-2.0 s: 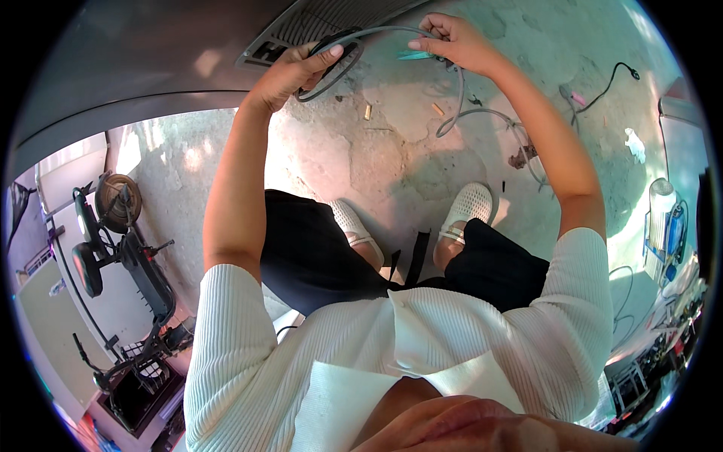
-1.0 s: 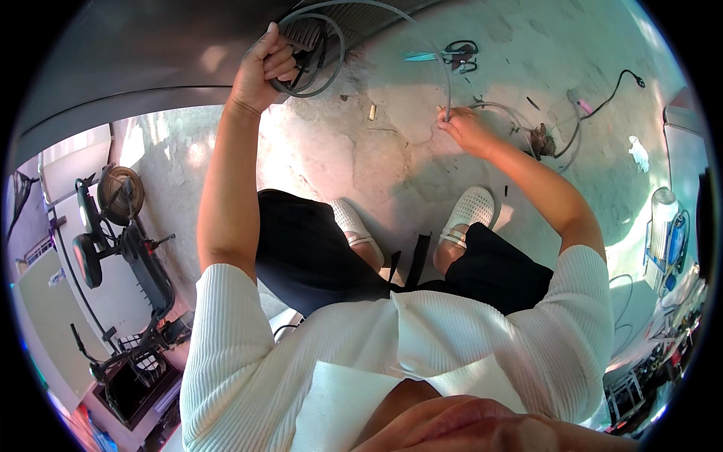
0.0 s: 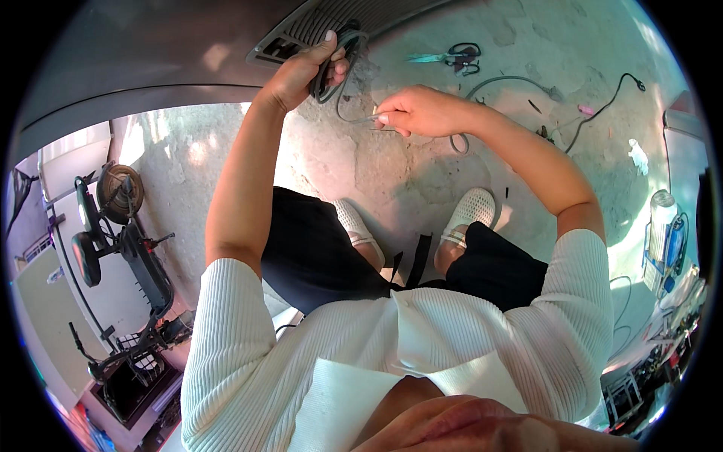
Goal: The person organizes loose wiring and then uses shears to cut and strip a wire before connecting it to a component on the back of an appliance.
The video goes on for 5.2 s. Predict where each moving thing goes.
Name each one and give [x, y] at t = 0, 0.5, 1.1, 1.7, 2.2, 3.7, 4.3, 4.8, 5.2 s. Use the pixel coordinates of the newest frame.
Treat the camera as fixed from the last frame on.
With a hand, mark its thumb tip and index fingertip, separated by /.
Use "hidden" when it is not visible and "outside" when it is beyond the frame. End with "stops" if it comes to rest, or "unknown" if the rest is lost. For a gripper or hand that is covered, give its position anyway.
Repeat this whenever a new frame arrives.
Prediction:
grey power cord: [341, 66] [356, 70] [315, 58] [334, 62] [353, 77] [354, 67] [365, 87] [363, 68] [352, 49]
left hand: [336, 31]/[337, 61] [353, 46]/[330, 71] [256, 25]/[265, 59] [317, 33]/[313, 60] [334, 35]/[324, 67] [371, 56]/[362, 65] [393, 53]/[360, 80] [354, 72]/[329, 38] [325, 44]/[319, 37]
right hand: [389, 118]/[391, 125] [436, 61]/[437, 65] [570, 91]/[569, 87] [467, 138]/[458, 130] [401, 19]/[397, 26] [382, 82]/[381, 66] [394, 96]/[394, 76] [371, 49]/[379, 47] [361, 45]/[367, 41]

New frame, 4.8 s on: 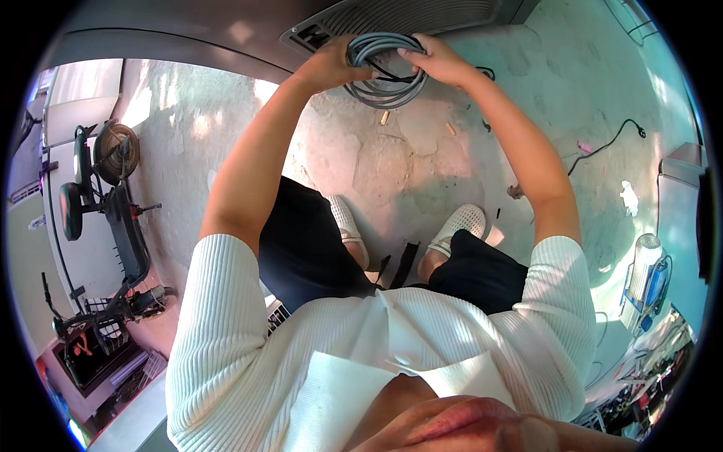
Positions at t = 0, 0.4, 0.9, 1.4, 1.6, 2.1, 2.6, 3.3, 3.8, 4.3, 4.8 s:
grey power cord: [385, 70] [378, 50] [385, 58] [383, 40] [374, 37] [372, 35] [366, 30] [349, 37] [358, 39] [361, 33] [355, 38]
left hand: [377, 71]/[359, 36] [355, 41]/[350, 34] [363, 43]/[356, 29] [367, 35]/[354, 24] [366, 36]/[344, 22] [391, 42]/[388, 35] [380, 18]/[391, 25] [374, 19]/[383, 31] [368, 9]/[386, 20] [371, 20]/[386, 22] [371, 19]/[383, 21]
right hand: [397, 54]/[404, 54] [388, 48]/[394, 46] [384, 53]/[388, 52] [389, 29]/[391, 12] [386, 22]/[387, 8] [389, 21]/[389, 5] [389, 16]/[390, 4] [345, 15]/[345, 8] [375, 17]/[376, 13] [385, 37]/[381, 28] [358, 16]/[360, 12]

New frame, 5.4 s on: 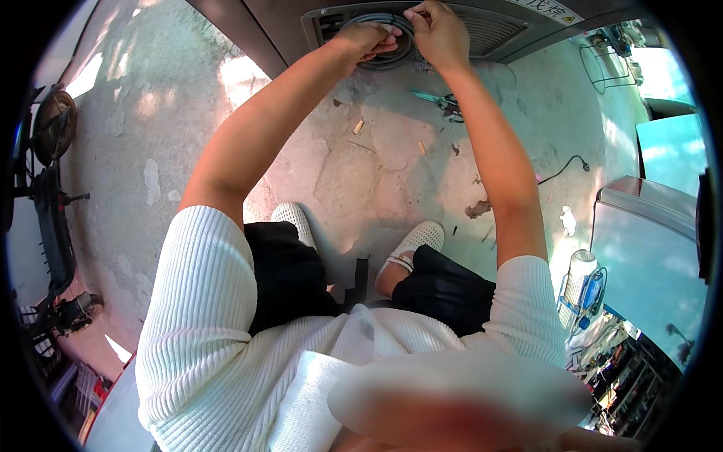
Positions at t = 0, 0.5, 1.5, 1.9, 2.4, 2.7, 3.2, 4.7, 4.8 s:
left hand: [388, 32]/[398, 34] [385, 15]/[393, 15] [519, 98]/[519, 91] [529, 113]/[530, 110] [530, 117]/[532, 117] [525, 120]/[528, 120] [525, 121]/[526, 120] unknown
right hand: [414, 11]/[417, 12] [398, 42]/[401, 41] [405, 32]/[393, 36] [406, 43]/[422, 48] [405, 33]/[396, 37] [404, 38]/[402, 45] [401, 32]/[404, 41] [392, 36]/[408, 41] [392, 37]/[405, 45]

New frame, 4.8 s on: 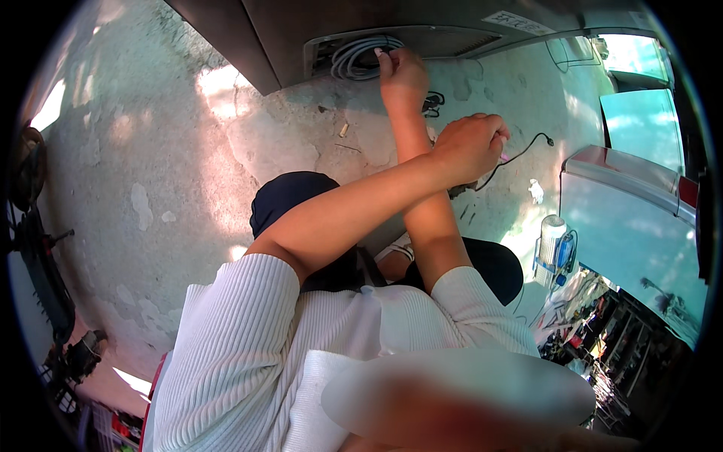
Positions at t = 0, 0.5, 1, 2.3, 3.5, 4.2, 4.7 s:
grey power cord: [365, 58] [367, 57] [366, 57] [388, 63] stops
black-handled shears: [430, 102] [430, 102] [430, 102] [425, 102] [465, 117] [419, 83] [418, 80]
brown sandpaper piece: hidden hidden hidden [421, 107] [453, 111] stops
left hand: [499, 139]/[500, 136] [496, 140]/[497, 137] [496, 142]/[497, 139] [362, 27]/[355, 17] [368, 54]/[368, 57] stops
right hand: [381, 53]/[392, 59] [394, 54]/[391, 57] [385, 50]/[389, 56] [434, 113]/[433, 104] [441, 124]/[431, 124] [397, 86]/[396, 96] [391, 80]/[397, 91]

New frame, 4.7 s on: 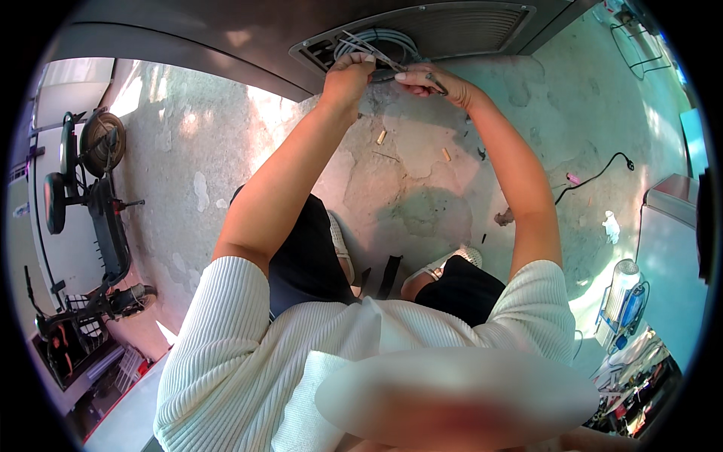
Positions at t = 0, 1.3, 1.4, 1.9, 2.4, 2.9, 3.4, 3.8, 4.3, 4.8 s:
black-handled shears: [402, 69] [406, 67] [405, 67] [400, 71] [397, 74] [421, 108] [438, 116] [439, 121] [445, 162] [463, 152]
left hand: [375, 55]/[372, 59] [377, 43]/[379, 50] [379, 44]/[380, 51] [382, 45]/[382, 50] [381, 44]/[381, 48] [382, 44]/[383, 47] [378, 43]/[377, 50] [372, 31]/[375, 39] [366, 26]/[373, 34] [471, 149]/[447, 147]
right hand: [398, 77]/[413, 90] [400, 88]/[426, 84] [399, 88]/[425, 85] [391, 88]/[414, 93] [389, 89]/[408, 93] [412, 123]/[432, 136] [427, 131]/[444, 142] [430, 137]/[447, 148] [436, 174]/[454, 176] [445, 162]/[441, 163]

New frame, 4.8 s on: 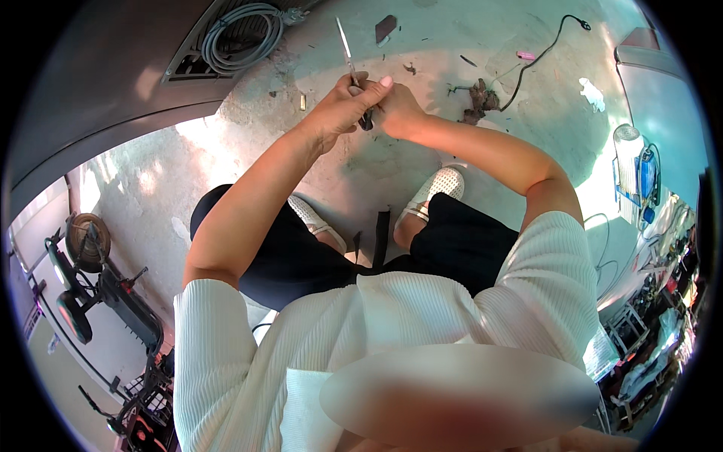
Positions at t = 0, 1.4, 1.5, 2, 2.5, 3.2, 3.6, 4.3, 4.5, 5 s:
black-handled shears: [355, 79] [339, 123] [342, 123] [342, 114] [342, 111] [347, 109] [340, 107] [339, 110] [338, 111] [332, 117]
brown sandpaper piece: [385, 28] [365, 122] [365, 121] [367, 110] [359, 109] [362, 110] [357, 108] [352, 109] [349, 109] [345, 115]
crumpled dirty rag: [480, 101] [480, 101] [475, 103] [533, 159] [565, 158] stops
short wire offcut: [459, 88] [459, 88] [459, 88] [459, 88] [459, 88] [533, 139] [558, 125] [529, 102] [545, 90] [521, 59]
left hand: [371, 71]/[357, 81] [353, 113]/[364, 129] [355, 114]/[366, 130] [360, 107]/[369, 125] [360, 107]/[369, 124] [362, 104]/[372, 120] [356, 102]/[367, 119] [354, 103]/[365, 119] [351, 105]/[362, 120] [344, 107]/[356, 124]
right hand: [360, 97]/[360, 99] [436, 108]/[446, 101] [464, 108]/[482, 98] [543, 151]/[541, 143] [461, 92]/[466, 80] [528, 144]/[533, 149] [550, 122]/[550, 122] [526, 97]/[523, 98] [530, 85]/[527, 88] [513, 58]/[521, 60]

